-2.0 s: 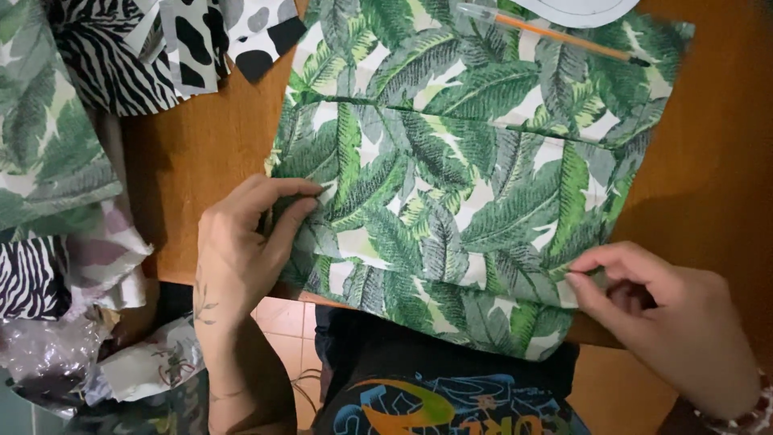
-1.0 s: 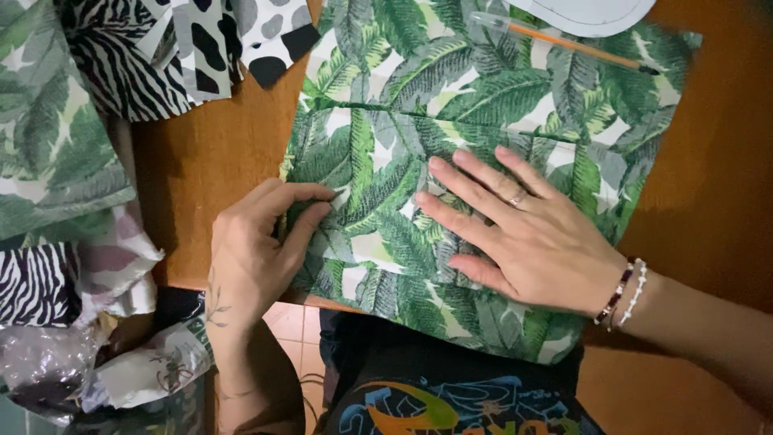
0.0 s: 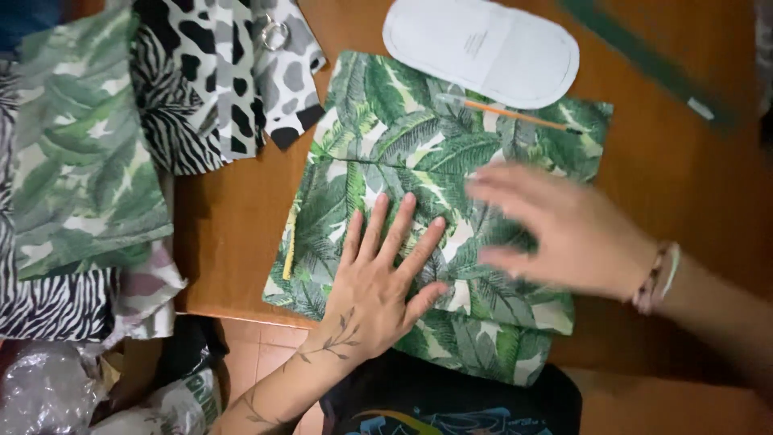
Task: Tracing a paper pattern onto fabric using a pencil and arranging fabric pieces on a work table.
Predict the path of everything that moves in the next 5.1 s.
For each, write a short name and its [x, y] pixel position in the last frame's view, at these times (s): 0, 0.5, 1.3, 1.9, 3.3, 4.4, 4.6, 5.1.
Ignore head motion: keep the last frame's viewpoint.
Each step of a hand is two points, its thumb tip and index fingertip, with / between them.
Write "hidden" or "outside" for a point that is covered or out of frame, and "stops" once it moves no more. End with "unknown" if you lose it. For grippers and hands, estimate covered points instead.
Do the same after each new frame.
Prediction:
folded leaf-print fabric with yellow edge: [429, 242] [429, 242] [429, 242] [429, 242] [429, 242] [456, 244] stops
translucent plastic pin case: hidden outside [406, 94] [417, 106] [376, 79] stops
left hand: [448, 288]/[444, 220] [452, 288]/[443, 196] [370, 113]/[413, 64] [432, 132]/[414, 99] [540, 228]/[536, 204] [555, 241]/[522, 194] [554, 235]/[515, 193] [563, 225]/[520, 204]
right hand: [479, 258]/[463, 193] outside [445, 107]/[420, 85] [444, 95]/[435, 85] [579, 146]/[576, 139] [556, 268]/[557, 281] [563, 271]/[564, 285] [555, 254]/[562, 259]

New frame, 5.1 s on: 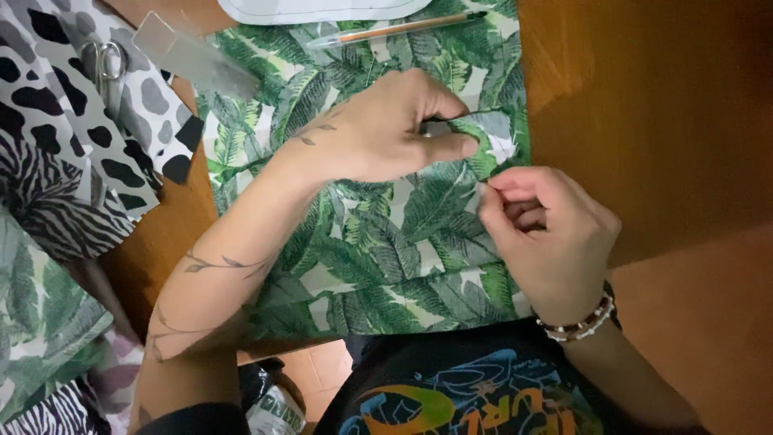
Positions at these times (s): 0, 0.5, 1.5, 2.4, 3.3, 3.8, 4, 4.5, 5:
folded leaf-print fabric with yellow edge: [386, 211] [383, 219] [365, 222] [366, 215] [376, 206] [380, 205] [381, 203] stops
left hand: [478, 147]/[415, 147] [476, 166]/[417, 148] [456, 252]/[457, 192] [349, 196]/[343, 195] [357, 175]/[315, 193] [350, 157]/[344, 170] [326, 163]/[330, 140] [410, 254]/[388, 178] [419, 267]/[414, 185]
right hand: [484, 181]/[492, 184] [483, 179]/[517, 214] [499, 61]/[468, 78] [375, 158]/[374, 157] [368, 163]/[369, 161] [362, 165]/[378, 138] [378, 118]/[388, 106] [383, 77]/[380, 75] [381, 67]/[397, 73]

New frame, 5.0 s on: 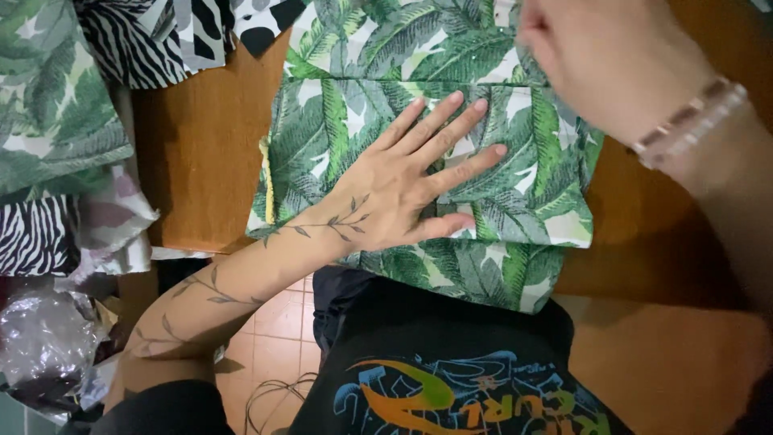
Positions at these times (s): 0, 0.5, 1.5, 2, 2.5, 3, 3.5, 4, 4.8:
folded leaf-print fabric with yellow edge: [429, 163] [429, 163] [429, 163] [420, 156] [416, 155] [429, 153] [440, 148] [451, 139] [446, 145]
left hand: [473, 224]/[503, 148] [446, 226]/[460, 143] [328, 245]/[312, 224] [356, 275]/[323, 206] [435, 226]/[423, 188] [434, 208]/[425, 181] [443, 211]/[436, 177] [445, 218]/[444, 188] [448, 216]/[449, 183]
right hand: [525, 28]/[530, 43] [494, 150]/[495, 152] [462, 202]/[464, 203] [462, 197]/[468, 196] [464, 202]/[463, 196] [458, 196]/[460, 191] [458, 198]/[465, 192] [454, 204]/[522, 187] [470, 207]/[467, 188]

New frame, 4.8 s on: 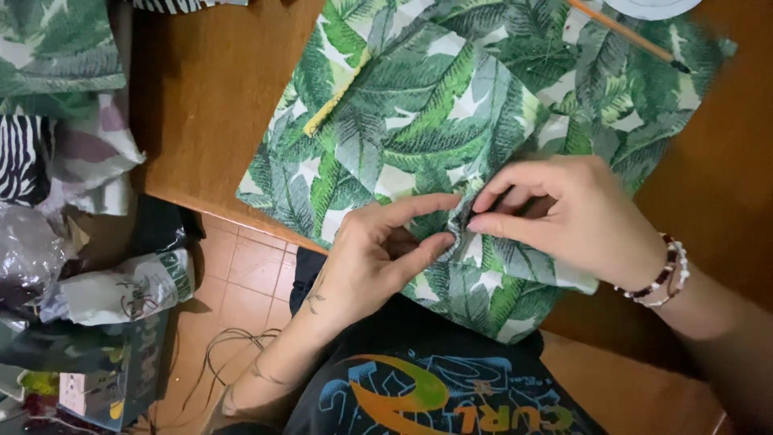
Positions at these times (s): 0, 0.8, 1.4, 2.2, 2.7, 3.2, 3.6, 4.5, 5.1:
folded leaf-print fabric with yellow edge: [465, 157] [416, 171] [410, 179] [410, 179] [410, 179] [410, 180] [402, 185] [388, 194] [406, 178]
left hand: [451, 241]/[461, 206] [356, 261]/[321, 184] [454, 196]/[496, 169] [387, 194]/[376, 106] [344, 146]/[336, 114] [335, 141]/[274, 114] [325, 137]/[252, 97] [318, 157]/[253, 87] [314, 119]/[329, 116]
right hand: [475, 233]/[478, 212] [534, 112]/[553, 92] [519, 95]/[515, 98] [518, 119]/[519, 118] [375, 113]/[368, 112] [374, 127]/[365, 120] [373, 118]/[365, 123] [373, 119]/[361, 116] [377, 117]/[361, 109]

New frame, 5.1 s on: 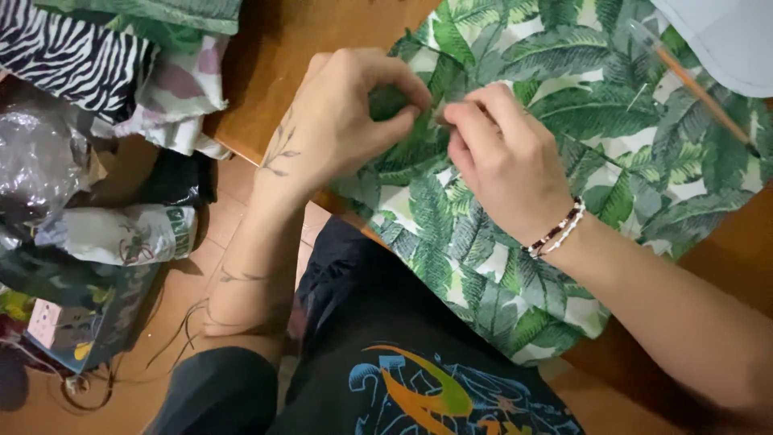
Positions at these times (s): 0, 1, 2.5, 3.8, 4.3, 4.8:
folded leaf-print fabric with yellow edge: [471, 187] [473, 189] [488, 178] hidden hidden hidden
left hand: [411, 111]/[426, 112] [393, 142]/[425, 71] [378, 128]/[396, 111] outside unknown
right hand: [459, 124]/[449, 113] [448, 109]/[460, 116] [506, 168]/[519, 71] unknown

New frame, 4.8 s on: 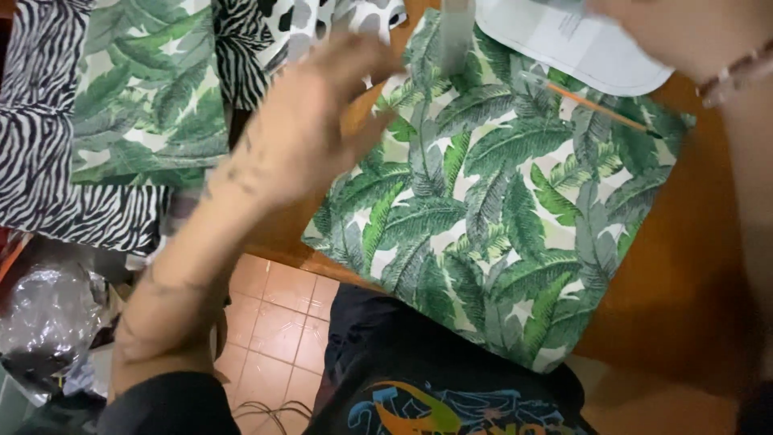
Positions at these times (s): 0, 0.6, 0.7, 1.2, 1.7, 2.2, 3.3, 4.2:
folded leaf-print fabric piece: [151, 87] [151, 87] [151, 87] [151, 87] [90, 76] [194, 328] [491, 222] [492, 228]
orange pen with clear cap: [592, 105] [583, 89] [579, 73] [576, 63] [574, 55] [582, 71] stops
left hand: [395, 106]/[406, 77] [470, 258]/[470, 166] [477, 255]/[470, 161] [359, 165]/[331, 127] outside [207, 334]/[188, 291] [354, 266]/[371, 217] [422, 293]/[414, 248]

